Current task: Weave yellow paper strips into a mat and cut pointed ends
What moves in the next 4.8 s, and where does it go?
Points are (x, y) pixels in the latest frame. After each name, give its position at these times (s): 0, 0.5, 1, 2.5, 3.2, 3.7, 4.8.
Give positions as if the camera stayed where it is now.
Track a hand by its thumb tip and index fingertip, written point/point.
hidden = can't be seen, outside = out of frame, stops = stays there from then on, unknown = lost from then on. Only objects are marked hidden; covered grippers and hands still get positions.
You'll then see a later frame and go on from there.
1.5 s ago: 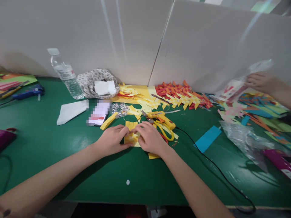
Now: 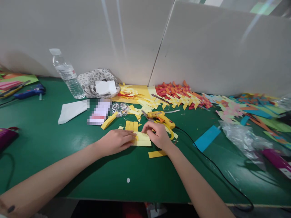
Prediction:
yellow hot glue gun: (161, 117) (161, 117) (161, 117) (160, 117) (148, 120) stops
right hand: (148, 130)/(144, 133) (141, 133)/(138, 130) (137, 132)/(136, 127) (160, 119)/(166, 113) (153, 124)/(156, 113) stops

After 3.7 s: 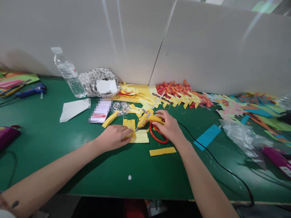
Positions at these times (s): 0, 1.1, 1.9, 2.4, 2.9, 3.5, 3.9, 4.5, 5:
yellow hot glue gun: (149, 118) (149, 118) (149, 118) (149, 118) (148, 119) (149, 119) (147, 119) (149, 118) (156, 115)
left hand: (130, 137)/(132, 134) (131, 137)/(132, 134) (131, 137)/(132, 134) (130, 137)/(132, 134) (131, 137)/(132, 134) (131, 137)/(132, 134) (130, 137)/(132, 134) (130, 137)/(132, 134) (132, 138)/(135, 120)
right hand: (154, 122)/(156, 113) (153, 123)/(155, 112) (154, 122)/(155, 113) (154, 123)/(155, 114) (153, 123)/(154, 116) (153, 124)/(154, 120) (153, 123)/(154, 121) (155, 123)/(156, 122) (159, 119)/(161, 118)

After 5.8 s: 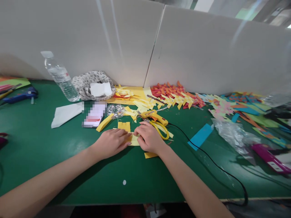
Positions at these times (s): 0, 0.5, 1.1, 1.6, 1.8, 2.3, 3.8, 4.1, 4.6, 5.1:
woven yellow paper mat: (131, 137) (132, 138) (129, 129) (129, 130) (127, 125) (122, 119) (133, 138) (134, 138) (131, 137) (131, 137)
left hand: (129, 142)/(131, 135) (131, 145)/(131, 135) (123, 132)/(125, 131) (126, 130)/(123, 125) (124, 127)/(120, 121) (119, 121)/(115, 117) (127, 135)/(129, 120) (129, 141)/(129, 126) (128, 141)/(128, 127) (128, 141)/(129, 134)
right hand: (140, 136)/(137, 138) (142, 131)/(140, 136) (161, 120)/(160, 118) (163, 120)/(161, 116) (163, 119)/(162, 117) (136, 166)/(128, 155) (142, 127)/(143, 128) (138, 130)/(138, 129) (132, 138)/(130, 132) (132, 137)/(132, 136)

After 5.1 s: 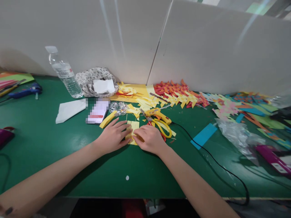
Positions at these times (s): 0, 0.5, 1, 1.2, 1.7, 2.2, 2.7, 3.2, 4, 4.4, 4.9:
yellow hot glue gun: (157, 113) (157, 113) (157, 113) (157, 113) (156, 113) (147, 115) (145, 118) stops
left hand: (131, 139)/(132, 132) (131, 138)/(132, 131) (131, 139)/(132, 127) (131, 139)/(133, 131) (129, 138)/(132, 137) stops
right hand: (135, 135)/(135, 134) (135, 134)/(130, 123) (134, 137)/(130, 128) (146, 126)/(142, 119) (158, 117)/(161, 110) (153, 119)/(152, 111) (151, 120)/(150, 117) (154, 120)/(153, 123) (151, 122)/(154, 122) stops

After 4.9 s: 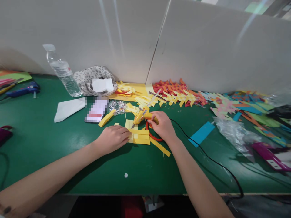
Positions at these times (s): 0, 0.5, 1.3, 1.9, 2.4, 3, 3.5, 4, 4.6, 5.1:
yellow hot glue gun: (144, 116) (144, 116) (144, 115) (144, 116) (144, 115) (143, 116) (144, 115) (152, 112) (157, 113) (157, 113)
left hand: (129, 137)/(130, 136) (129, 137)/(130, 136) (129, 137)/(130, 136) (129, 137)/(130, 136) (129, 137)/(130, 136) (129, 137)/(130, 136) (128, 137)/(130, 136) (131, 136)/(131, 121) (130, 136)/(134, 128) (130, 137)/(134, 129)
right hand: (150, 121)/(153, 122) (150, 120)/(153, 123) (152, 119)/(154, 123) (151, 120)/(154, 124) (151, 120)/(153, 124) (150, 120)/(152, 123) (150, 120)/(154, 123) (156, 117)/(161, 116) (148, 128)/(143, 126) (143, 134)/(137, 133)

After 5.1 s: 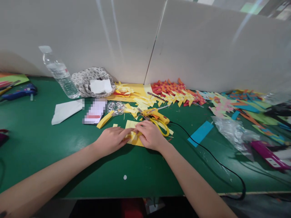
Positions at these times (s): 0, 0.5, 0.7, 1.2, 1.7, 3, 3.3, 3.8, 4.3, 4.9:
woven yellow paper mat: (135, 136) (136, 136) (135, 135) (130, 130) stops
yellow hot glue gun: (156, 114) (153, 113) (153, 113) (153, 113) (153, 114) (147, 113) (149, 111) (150, 111) (145, 116) (145, 115)
left hand: (128, 138)/(132, 130) (129, 137)/(133, 131) (129, 137)/(133, 131) (116, 135)/(134, 133) (115, 135)/(132, 131) (115, 134)/(130, 126) (115, 135)/(131, 132) (116, 134)/(129, 127) stops
right hand: (141, 134)/(136, 134) (154, 118)/(154, 114) (154, 118)/(158, 113) (155, 117)/(158, 112) (156, 117)/(157, 113) (154, 117)/(156, 114) (154, 116)/(159, 113) (154, 118)/(159, 114) (151, 121)/(155, 118) (153, 120)/(155, 121)

